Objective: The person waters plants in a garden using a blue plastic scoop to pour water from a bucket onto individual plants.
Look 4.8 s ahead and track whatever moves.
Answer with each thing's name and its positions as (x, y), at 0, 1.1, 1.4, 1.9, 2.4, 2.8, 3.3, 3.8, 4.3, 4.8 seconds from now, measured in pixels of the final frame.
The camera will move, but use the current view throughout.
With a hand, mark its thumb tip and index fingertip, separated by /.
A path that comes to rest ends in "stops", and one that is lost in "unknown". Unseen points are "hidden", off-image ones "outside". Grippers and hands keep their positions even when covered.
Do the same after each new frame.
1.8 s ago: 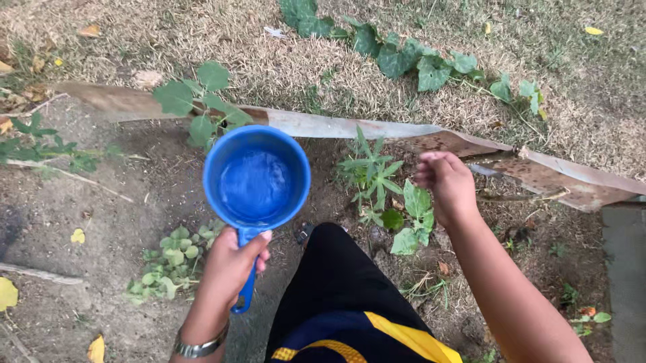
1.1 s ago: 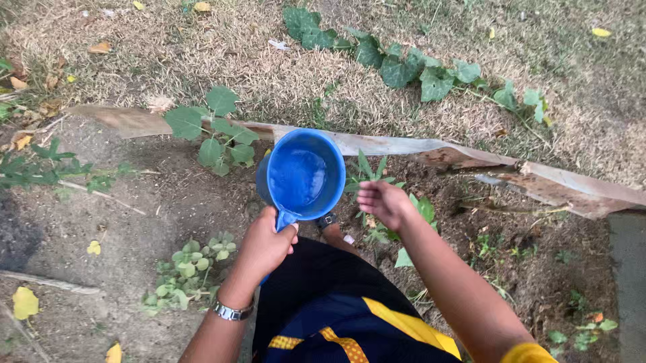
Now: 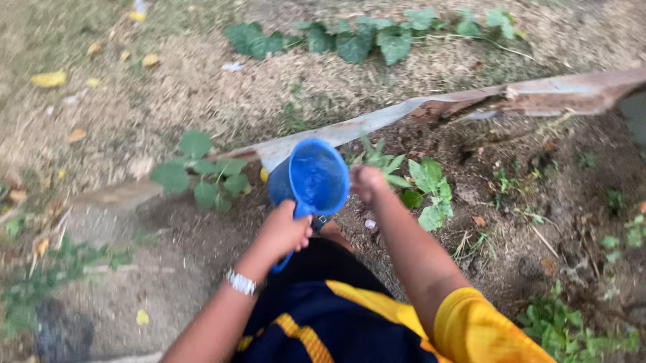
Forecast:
blue plastic scoop: (311, 179) (323, 175) (319, 173) (331, 163) (312, 169) (340, 162) (324, 162) (348, 166) (339, 169) (346, 169)
left hand: (310, 217)/(305, 220) (330, 217)/(320, 205) (329, 210)/(318, 201) (338, 207)/(328, 198) (315, 206)/(309, 206) (341, 207)/(328, 200) (319, 203)/(315, 204) (347, 206)/(341, 195) (346, 204)/(342, 207) (347, 212)/(339, 203)
right hand: (358, 169)/(351, 171) (355, 157)/(344, 158) (363, 156)/(357, 157) (366, 153)/(356, 153) (369, 154)/(364, 156) (366, 153)/(360, 156) (380, 151)/(373, 158) (388, 156)/(381, 161) stops

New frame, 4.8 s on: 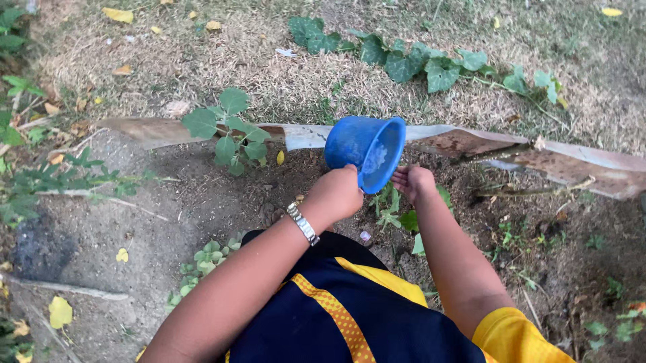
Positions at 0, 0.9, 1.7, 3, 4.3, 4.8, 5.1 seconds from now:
blue plastic scoop: (365, 151) (387, 148) (179, 146) (132, 170) (123, 156) (151, 136) (131, 171)
left hand: (354, 191)/(349, 182) (370, 189)/(363, 184) (198, 198)/(187, 192) (175, 211)/(162, 208) (176, 202)/(160, 197) (194, 207)/(177, 194) (180, 213)/(164, 203)
right hand: (404, 167)/(397, 169) (405, 162)/(392, 155) (274, 123)/(268, 130) (227, 134)/(223, 140) (216, 131)/(213, 138) (212, 122)/(202, 134) (221, 136)/(220, 141)

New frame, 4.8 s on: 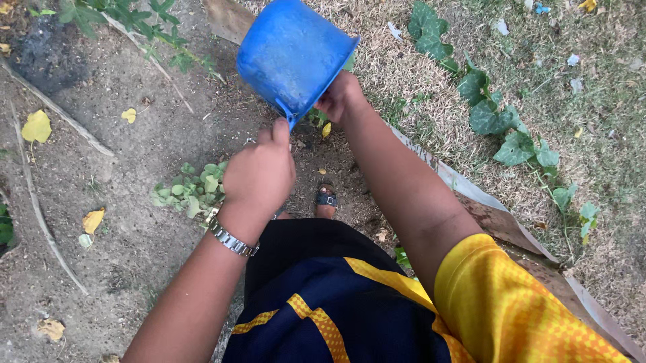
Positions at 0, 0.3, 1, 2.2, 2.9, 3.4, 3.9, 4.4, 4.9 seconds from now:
blue plastic scoop: (295, 58) (251, 77) (384, 102) outside outside outside outside outside outside
left hand: (285, 152)/(278, 129) (268, 148)/(256, 126) (338, 151)/(329, 143) outside outside outside outside outside outside
right hand: (328, 69)/(312, 75) (322, 86)/(318, 91) (414, 130)/(396, 129) outside outside outside outside outside outside

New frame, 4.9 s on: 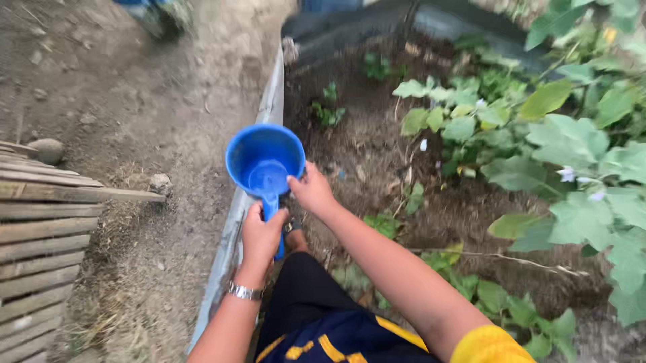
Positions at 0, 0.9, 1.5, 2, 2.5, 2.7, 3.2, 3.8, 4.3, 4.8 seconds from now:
blue plastic scoop: (265, 162) (251, 68) (311, 25) outside outside outside outside outside outside outside
blue rectangular water container: (330, 5) (330, 5) (330, 5) (330, 5) (330, 5) outside outside outside outside outside
left hand: (283, 208)/(277, 206) (276, 114)/(265, 116) (330, 67)/(321, 62) (317, 17)/(310, 13) outside outside/(315, 3) outside outside outside outside
right hand: (287, 179)/(296, 165) (265, 99)/(265, 113) (323, 51)/(319, 63) outside outside outside outside outside outside outside

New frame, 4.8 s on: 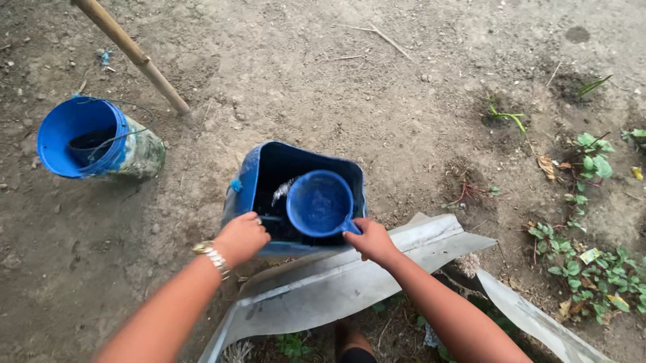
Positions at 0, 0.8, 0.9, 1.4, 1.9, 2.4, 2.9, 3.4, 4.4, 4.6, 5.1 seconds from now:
blue plastic scoop: (320, 205) (310, 207) (293, 219) outside outside outside outside outside hidden outside outside
blue rectangular water container: (293, 199) (270, 235) (262, 248) (262, 248) hidden hidden hidden hidden hidden hidden hidden
left hand: (258, 244)/(257, 245) (271, 248)/(255, 233) (259, 246)/(250, 241) outside outside unknown
right hand: (345, 234)/(346, 229) (333, 247)/(338, 240) (321, 258)/(328, 249) outside outside outside outside outside unknown

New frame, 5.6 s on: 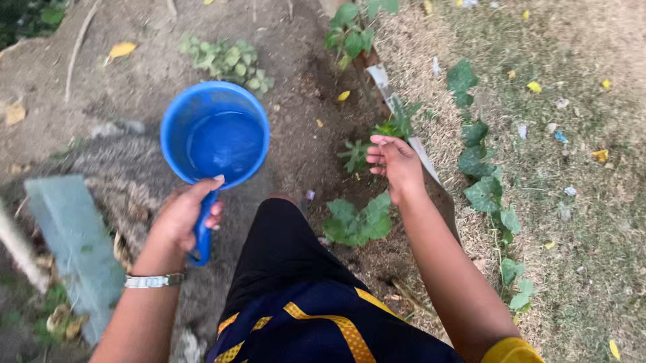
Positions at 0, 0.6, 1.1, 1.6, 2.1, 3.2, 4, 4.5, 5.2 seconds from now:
blue plastic scoop: (215, 136) (253, 16) outside outside outside outside outside outside outside
left hand: (218, 181)/(218, 188) (249, 45)/(247, 55) outside/(281, 1) outside outside outside outside outside outside
right hand: (384, 141)/(374, 139) (354, 46)/(344, 49) (347, 33)/(338, 31) (353, 38)/(347, 35) (360, 31)/(355, 30) (351, 21)/(346, 20) (360, 20)/(352, 21) outside (202, 6)/(193, 6)

